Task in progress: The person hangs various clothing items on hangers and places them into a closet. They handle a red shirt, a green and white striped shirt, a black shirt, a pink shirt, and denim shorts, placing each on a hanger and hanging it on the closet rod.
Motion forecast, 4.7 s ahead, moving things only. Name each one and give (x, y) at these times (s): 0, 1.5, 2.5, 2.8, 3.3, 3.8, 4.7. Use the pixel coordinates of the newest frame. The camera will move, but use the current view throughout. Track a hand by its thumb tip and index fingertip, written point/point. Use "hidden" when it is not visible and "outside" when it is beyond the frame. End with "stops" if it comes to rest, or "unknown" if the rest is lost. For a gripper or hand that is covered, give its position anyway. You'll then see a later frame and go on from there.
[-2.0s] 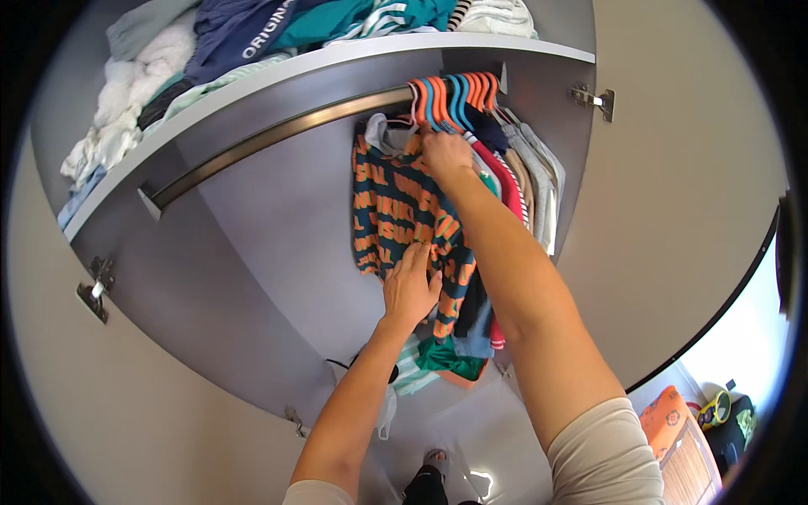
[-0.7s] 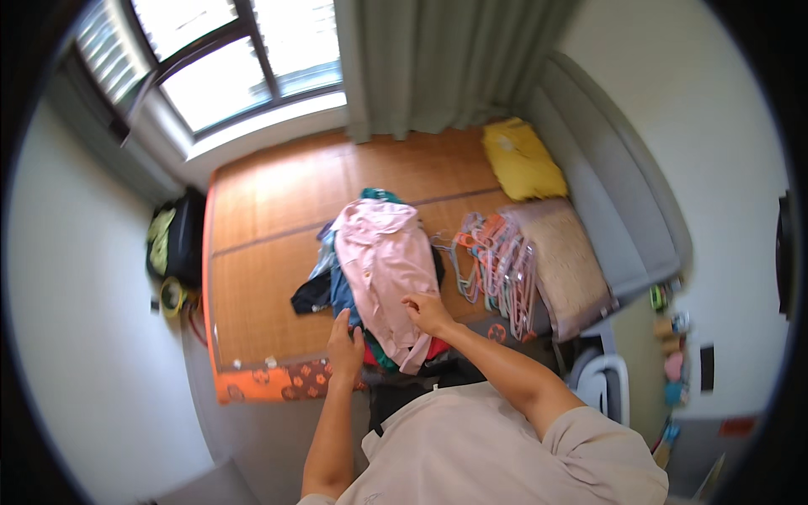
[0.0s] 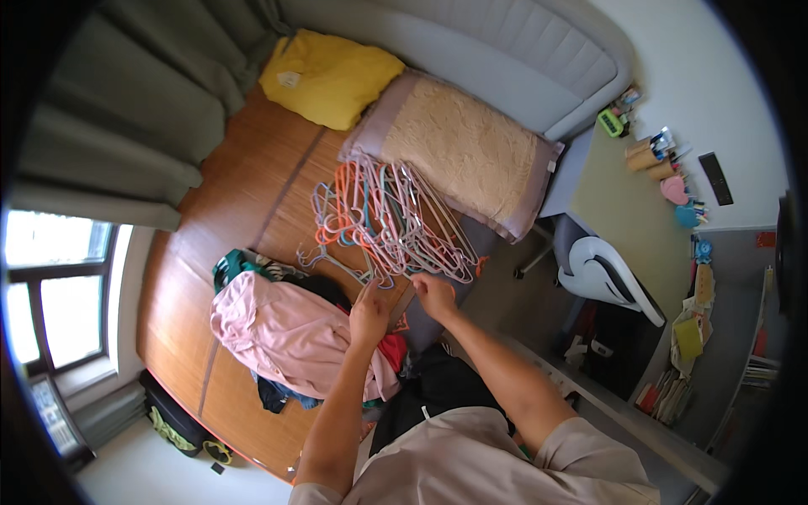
pink button-up shirt: (297, 335) (297, 331) (286, 380) (245, 419) (203, 459) (203, 456) (217, 426)
thin pink hanger: (407, 288) (284, 311) (187, 376) (165, 424) (137, 464) (166, 426) (157, 399)
left hand: (381, 299)/(376, 279) (267, 342)/(260, 339) (227, 394)/(241, 383) (190, 433)/(189, 419) (154, 477)/(161, 456) (147, 482)/(141, 459) (149, 448)/(146, 427)
right hand: (418, 282)/(414, 276) (309, 301)/(307, 296) (192, 337)/(199, 351) (162, 395)/(173, 407) (129, 434)/(141, 443) (176, 405)/(190, 410) (181, 396)/(189, 393)

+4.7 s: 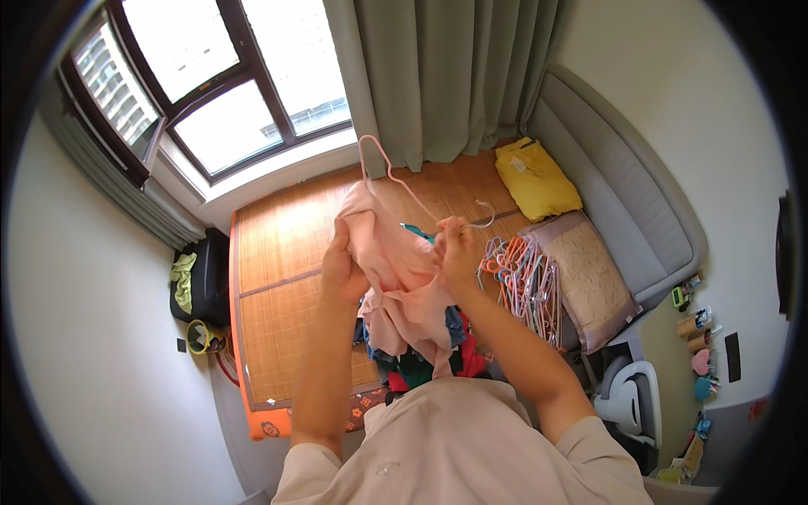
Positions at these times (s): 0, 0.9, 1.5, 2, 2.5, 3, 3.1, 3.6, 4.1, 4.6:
pink button-up shirt: (394, 271) (379, 286) (426, 282) (424, 295) (438, 305) (431, 292) (421, 291) (399, 296) (370, 301) (343, 314)
thin pink hanger: (410, 208) (391, 259) (430, 225) (430, 229) (436, 225) (421, 216) (409, 210) (395, 213) (350, 220) (297, 281)
left hand: (336, 220)/(365, 209) (289, 237)/(308, 224) (339, 273)/(330, 260) (366, 251)/(365, 241) (392, 207)/(392, 206) (358, 248)/(343, 258) (347, 247)/(332, 257) (337, 246)/(324, 257) (302, 264)/(292, 278) (235, 323)/(217, 311)
right hand: (453, 219)/(443, 227) (426, 263)/(427, 260) (437, 210)/(445, 214) (436, 216)/(445, 217) (434, 217)/(443, 218) (458, 187)/(461, 189) (463, 210)/(463, 206) (425, 217)/(419, 205) (422, 225)/(412, 217) (373, 260)/(362, 255)

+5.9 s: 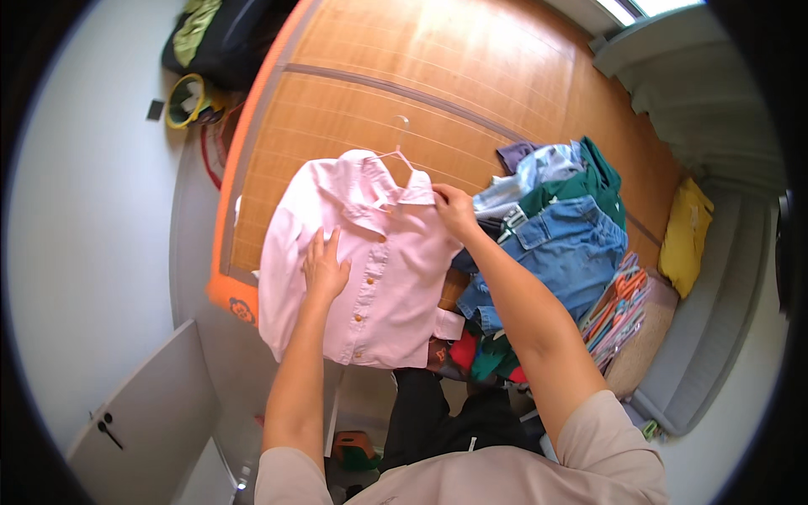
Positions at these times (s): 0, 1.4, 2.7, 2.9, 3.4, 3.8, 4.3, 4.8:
pink button-up shirt: (360, 265) (368, 285) stops
blue denim shorts: (555, 259) (555, 259) (555, 259) (547, 271) (573, 287) (614, 342) (648, 391) (657, 370)
thin pink hanger: hidden (600, 356) (606, 282) (600, 290) (619, 300) (682, 310) (705, 370) (715, 383)
left hand: (342, 260)/(334, 227) (593, 356)/(601, 347) (581, 268)/(588, 251) (577, 254)/(583, 237) (604, 287)/(599, 276) (658, 375)/(665, 339) (693, 411)/(692, 372) (623, 323)/(624, 301)
right hand: (433, 193)/(431, 186) (603, 356)/(609, 352) (603, 254)/(602, 249) (600, 251)/(601, 245) (617, 295)/(611, 284) (651, 331)/(670, 305) (701, 375)/(706, 358) (692, 399)/(697, 385)

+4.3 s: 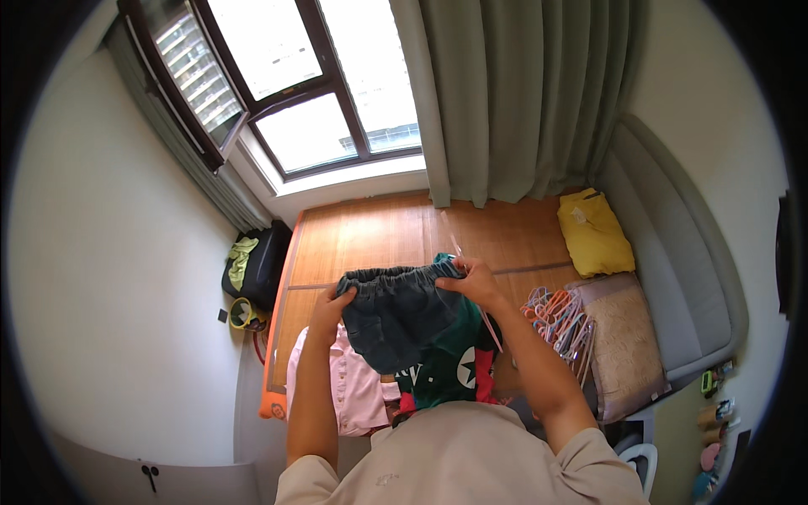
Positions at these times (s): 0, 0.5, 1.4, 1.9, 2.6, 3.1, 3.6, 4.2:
blue denim shorts: (395, 313) (459, 316) (407, 341) (413, 339) (385, 315) (438, 329) (446, 325) (392, 350)
thin pink hanger: (470, 280) (500, 275) (458, 270) (396, 275) (413, 308) (437, 289) (426, 297) (366, 320)
left hand: (355, 286)/(362, 281) (403, 307)/(403, 300) (399, 306)/(398, 298) (378, 301)/(382, 298) (339, 292)/(350, 278) (391, 325)/(382, 289) (400, 322)/(395, 310) (339, 345)/(337, 343)
right hand: (439, 283)/(443, 275) (469, 299)/(477, 292) (504, 253)/(494, 262) (461, 264)/(447, 280) (425, 312)/(439, 314) (418, 285)/(435, 286) (416, 298)/(431, 296) (421, 328)/(422, 318)

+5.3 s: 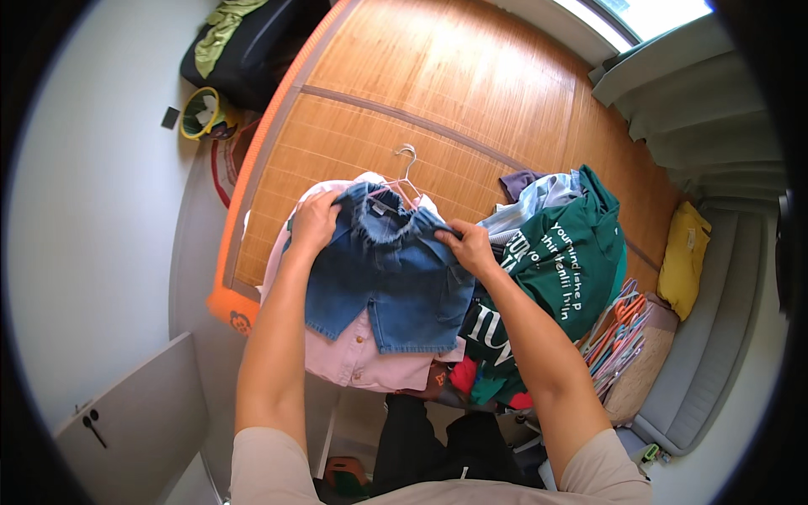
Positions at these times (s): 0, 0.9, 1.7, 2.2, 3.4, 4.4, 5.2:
pink button-up shirt: (360, 347) (356, 353) (428, 459) (410, 480) outside outside outside
thin pink hanger: (407, 183) (375, 225) outside outside outside hidden hidden
blue denim shorts: (383, 278) (388, 296) outside outside outside outside outside
thin pink hanger: (396, 192) (363, 236) outside outside outside hidden hidden
left hand: (342, 204)/(343, 193) (321, 258)/(313, 250) outside outside outside outside outside
right hand: (439, 236)/(446, 233) (407, 251)/(403, 231) outside outside outside outside outside

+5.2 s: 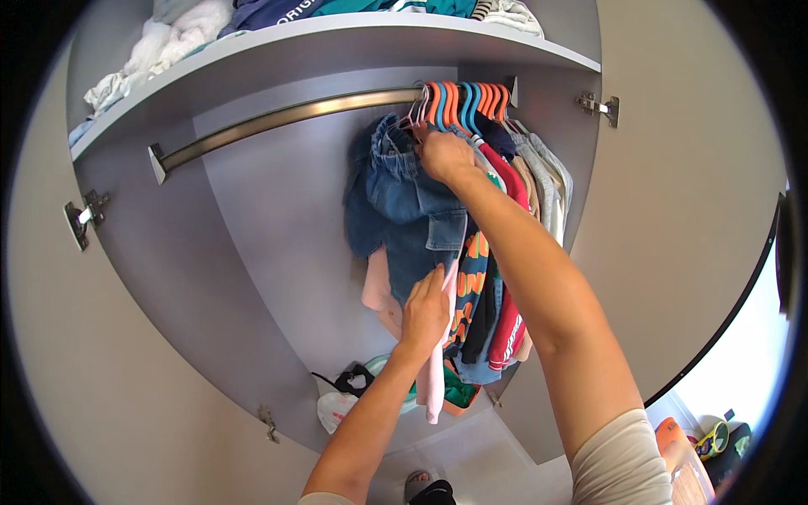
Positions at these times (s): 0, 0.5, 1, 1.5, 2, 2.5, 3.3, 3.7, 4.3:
pink button-up shirt: (410, 316) (433, 325) (433, 325) hidden hidden hidden hidden hidden hidden
blue denim shorts: (404, 208) (414, 204) (446, 225) hidden hidden hidden hidden hidden hidden
left hand: (444, 291)/(440, 265) (478, 326)/(464, 289) (569, 454)/(575, 418) unknown
right hand: (426, 148)/(420, 135) (444, 183)/(426, 156) (633, 446)/(631, 429) unknown

